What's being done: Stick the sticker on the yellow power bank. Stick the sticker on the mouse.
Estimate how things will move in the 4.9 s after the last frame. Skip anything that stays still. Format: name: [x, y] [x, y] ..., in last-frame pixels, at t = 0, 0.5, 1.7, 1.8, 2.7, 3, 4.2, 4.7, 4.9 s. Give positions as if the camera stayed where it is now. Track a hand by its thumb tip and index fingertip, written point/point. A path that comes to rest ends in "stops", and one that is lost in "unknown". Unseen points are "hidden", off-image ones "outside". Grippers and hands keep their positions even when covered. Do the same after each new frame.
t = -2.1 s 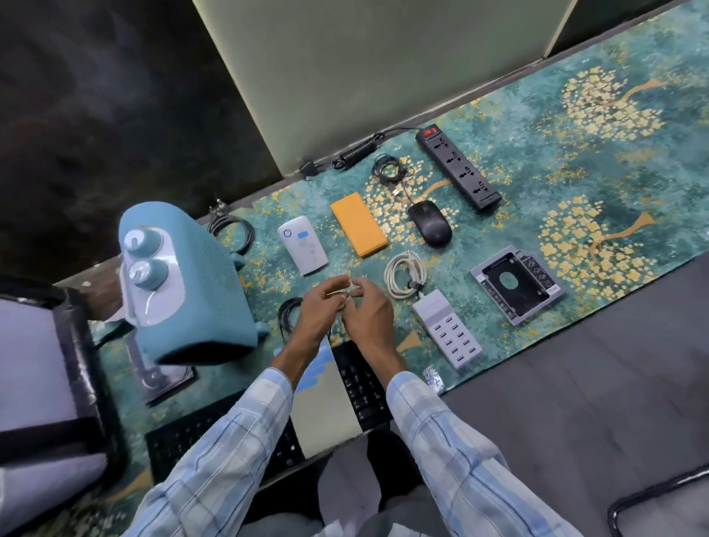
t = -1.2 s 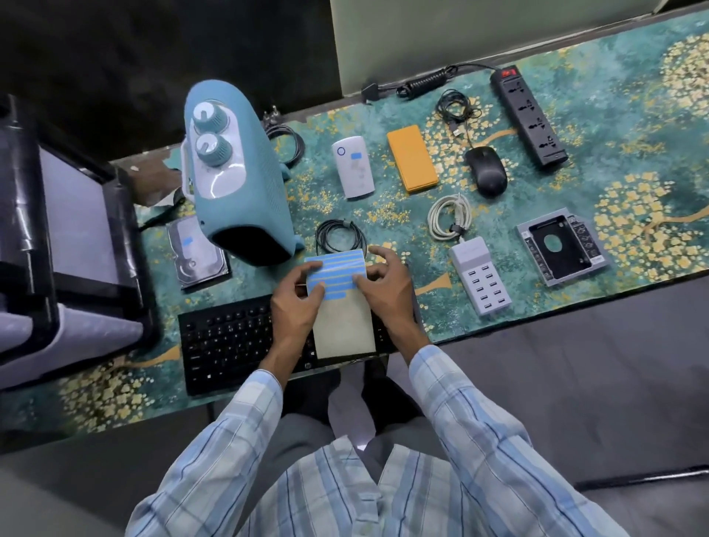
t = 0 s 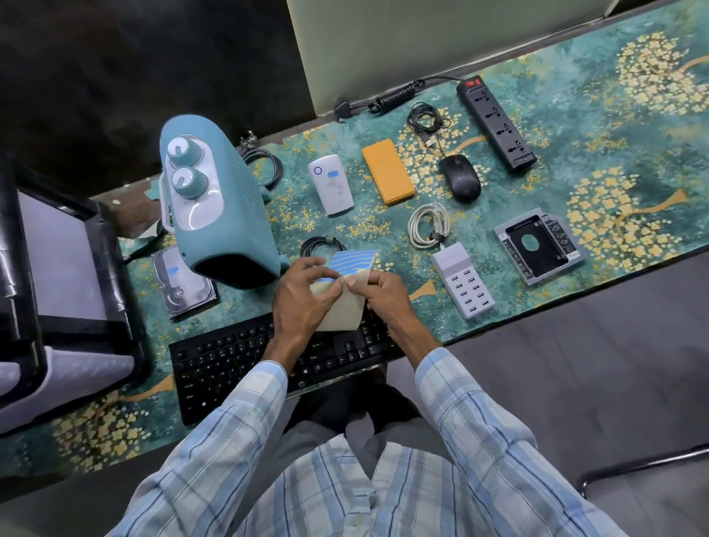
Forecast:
sheet of blue stickers: [346, 292] [347, 290] [327, 287] [327, 287] [327, 287] [327, 287] [327, 287] [327, 287] [348, 287]
black wired mouse: [460, 177] [460, 177] [466, 170] [463, 170] [441, 174] [440, 175] [457, 166] stops
small blue sticker: hidden hidden [507, 195] [501, 188] [455, 173] [455, 173] hidden hidden hidden
left hand: [342, 280]/[338, 278] [344, 261]/[344, 266] [499, 183]/[458, 159] [491, 186]/[455, 158] [435, 173]/[444, 171] [436, 176]/[446, 172] [466, 189]/[448, 155] [374, 240]/[370, 225] [347, 271]/[331, 260]
right hand: [350, 281]/[349, 285] [359, 279]/[373, 252] [509, 193]/[506, 197] [507, 188]/[506, 193] [460, 178]/[457, 178] [458, 173]/[472, 175] [483, 165]/[480, 160] [415, 214]/[411, 216] [401, 256]/[398, 259]

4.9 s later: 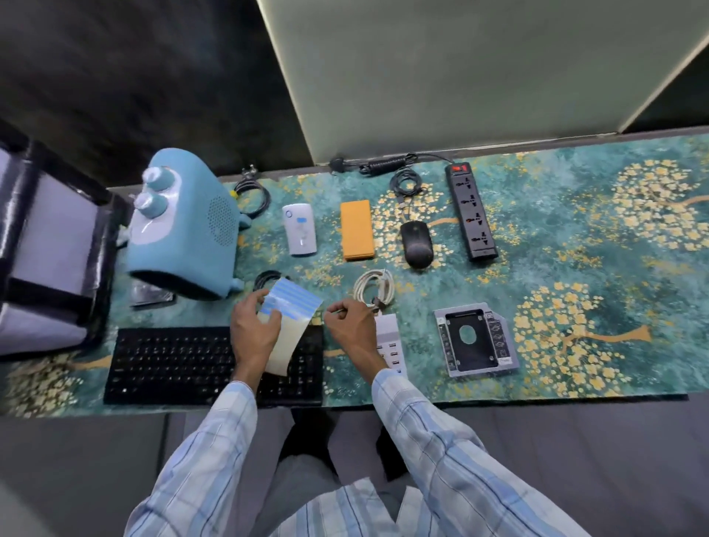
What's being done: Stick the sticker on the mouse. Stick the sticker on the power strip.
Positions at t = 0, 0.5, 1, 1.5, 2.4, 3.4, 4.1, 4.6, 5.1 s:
sheet of blue stickers: [287, 326] [296, 327] [311, 322] [322, 315] [367, 301] [397, 314] [421, 318] stops
small blue sticker: hidden hidden hidden hidden hidden hidden [470, 267] [491, 263] [511, 260]
left hand: [275, 313]/[270, 298] [278, 312]/[270, 298] [294, 305]/[294, 299] [313, 305]/[309, 296] [360, 286]/[356, 281] [400, 268]/[403, 275] [465, 264]/[462, 269] [482, 247]/[473, 253] [504, 237]/[482, 246]
right hand: [328, 313]/[327, 315] [301, 320]/[307, 322] [308, 311]/[314, 315] [313, 304]/[321, 313] [364, 287]/[367, 294] [406, 282]/[411, 271] [473, 272]/[479, 266] [495, 262]/[493, 263] [516, 257]/[513, 260]

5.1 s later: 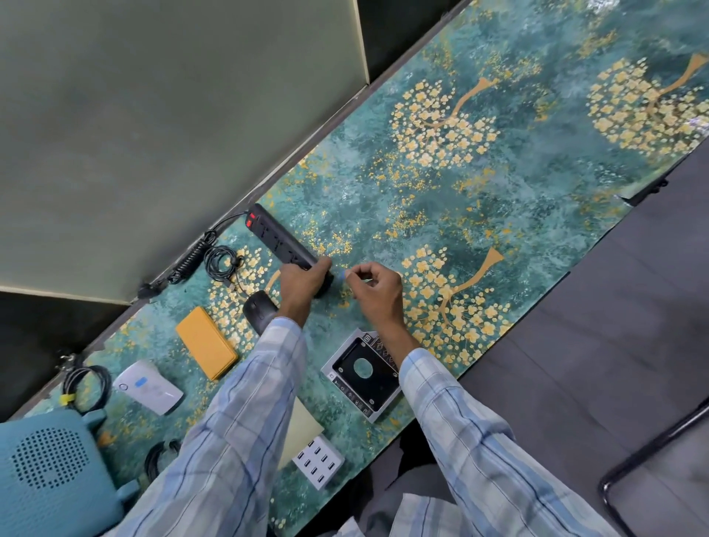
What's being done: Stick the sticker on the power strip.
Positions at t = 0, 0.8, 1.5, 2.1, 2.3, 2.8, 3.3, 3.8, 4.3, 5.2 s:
sheet of blue stickers: [301, 424] [301, 424] [301, 424] [301, 424] [301, 424] [261, 423] [255, 435] [256, 435] [262, 430] [266, 418]
black power strip: [285, 246] [282, 271] [281, 267] [290, 261] [291, 261] [295, 266] stops
small blue sticker: [346, 278] [301, 281] hidden hidden hidden hidden hidden hidden hidden hidden
left hand: [329, 258]/[321, 274] [313, 309]/[309, 287] [315, 295]/[291, 265] [326, 311]/[291, 264] [312, 315]/[289, 270] [247, 379]/[236, 368] [258, 402]/[252, 390] [255, 398]/[255, 395] [258, 395]/[256, 395] [308, 375]/[305, 379]
right hand: [347, 274]/[348, 276] [304, 281]/[302, 283] [305, 273]/[306, 289] [327, 278]/[326, 282] [324, 287]/[324, 269] [277, 373]/[290, 367] [268, 392]/[272, 393] [267, 395]/[268, 393] [269, 391]/[268, 390] [316, 382]/[316, 375]

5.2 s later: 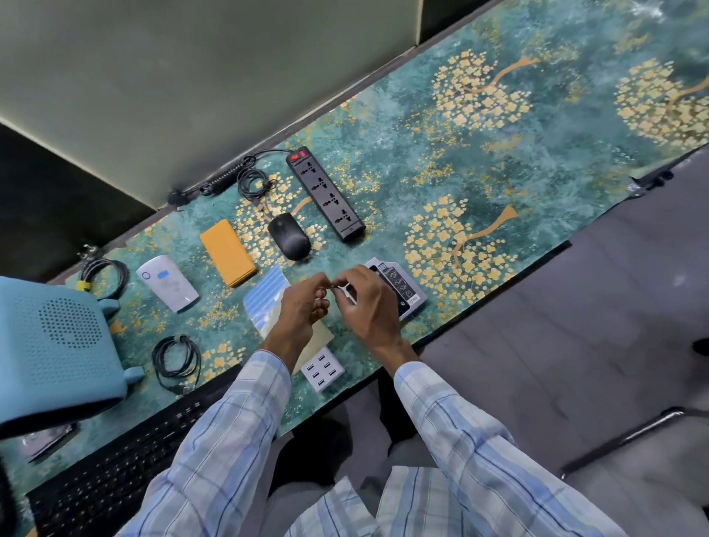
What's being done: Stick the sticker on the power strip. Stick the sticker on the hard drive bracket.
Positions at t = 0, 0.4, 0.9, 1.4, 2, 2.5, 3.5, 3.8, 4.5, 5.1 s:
sheet of blue stickers: [275, 314] [275, 314] [275, 314] [275, 314] [275, 314] [275, 314] [275, 314] [284, 319] [278, 332] [274, 332]
silver and black hard drive bracket: [393, 292] [383, 295] [394, 289] [361, 290] [355, 292] [375, 284] stops
small blue sticker: hidden hidden hidden [386, 281] [361, 282] hidden hidden hidden hidden hidden
left hand: [329, 285]/[326, 287] [391, 300]/[364, 265] [412, 306]/[382, 254] [343, 273]/[374, 277] [346, 276]/[378, 281] [396, 296]/[373, 252] [267, 335]/[248, 319] [268, 329]/[246, 321] [258, 328]/[255, 321] [251, 321]/[250, 322]
right hand: [337, 288]/[338, 282] [395, 287]/[394, 288] [437, 284]/[434, 285] [393, 285]/[392, 286] [362, 283]/[365, 284] [422, 271]/[416, 271] [317, 316]/[323, 304] [289, 314]/[305, 298] [276, 327]/[286, 319] [272, 329]/[281, 322]

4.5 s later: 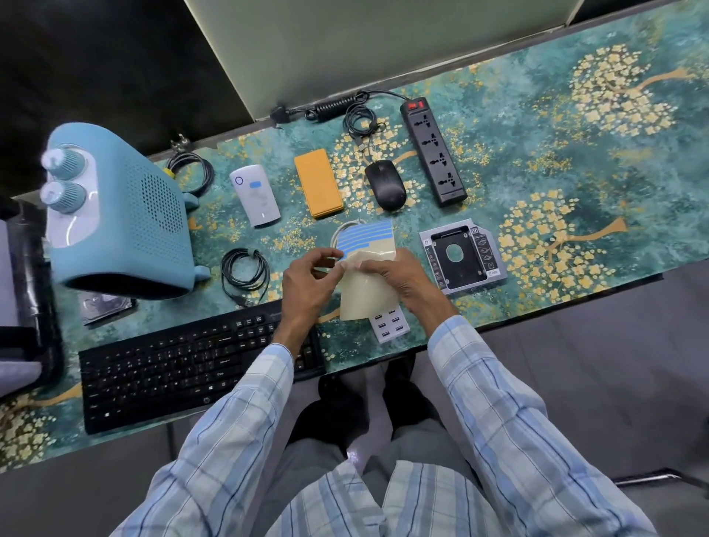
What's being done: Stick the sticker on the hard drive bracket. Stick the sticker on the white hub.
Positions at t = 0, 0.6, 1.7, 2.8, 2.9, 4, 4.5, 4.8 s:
sheet of blue stickers: [367, 271] [368, 269] [341, 268] [341, 268] [341, 268] [341, 268] [341, 268] [321, 265]
white USB hub: [389, 323] [389, 323] [389, 323] [353, 299] [350, 301] [391, 289] [406, 293] [406, 293]
left hand: [343, 263]/[340, 256] [340, 253]/[336, 254] [370, 294]/[373, 301] [354, 320]/[351, 298] [349, 323]/[352, 309] [418, 330]/[391, 287] [336, 289]/[324, 263] [330, 294]/[317, 267]
right hand: [357, 268]/[366, 263] [354, 268]/[362, 264] [385, 301]/[388, 300] [396, 300]/[399, 302] [387, 301]/[390, 303] [401, 282]/[401, 290] [377, 275]/[373, 268] [332, 258]/[346, 251]

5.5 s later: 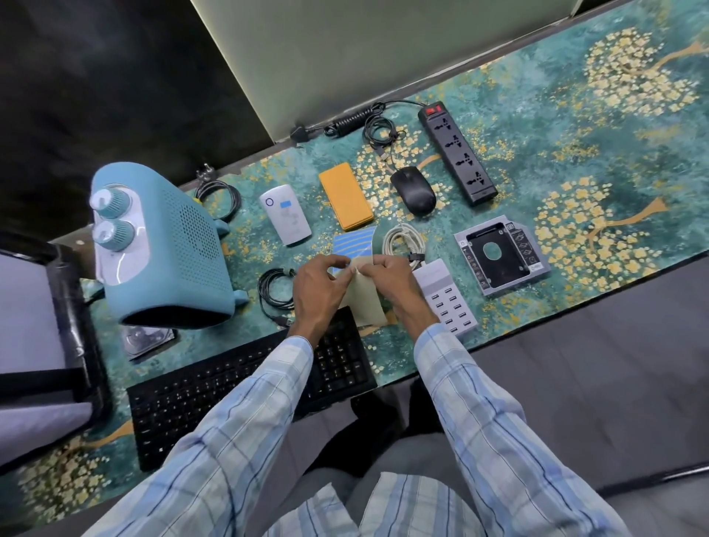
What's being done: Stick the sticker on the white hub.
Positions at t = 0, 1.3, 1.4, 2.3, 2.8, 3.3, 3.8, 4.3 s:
sheet of blue stickers: [359, 277] [348, 286] [349, 288] [350, 296] [352, 297] [353, 295] [355, 293] [360, 295]
right hand: [363, 268]/[358, 271] [356, 266]/[356, 264] [357, 267]/[356, 271] [359, 276]/[364, 282] [353, 274]/[354, 273] [357, 271]/[365, 282] [362, 275]/[371, 286] [358, 275]/[362, 284]

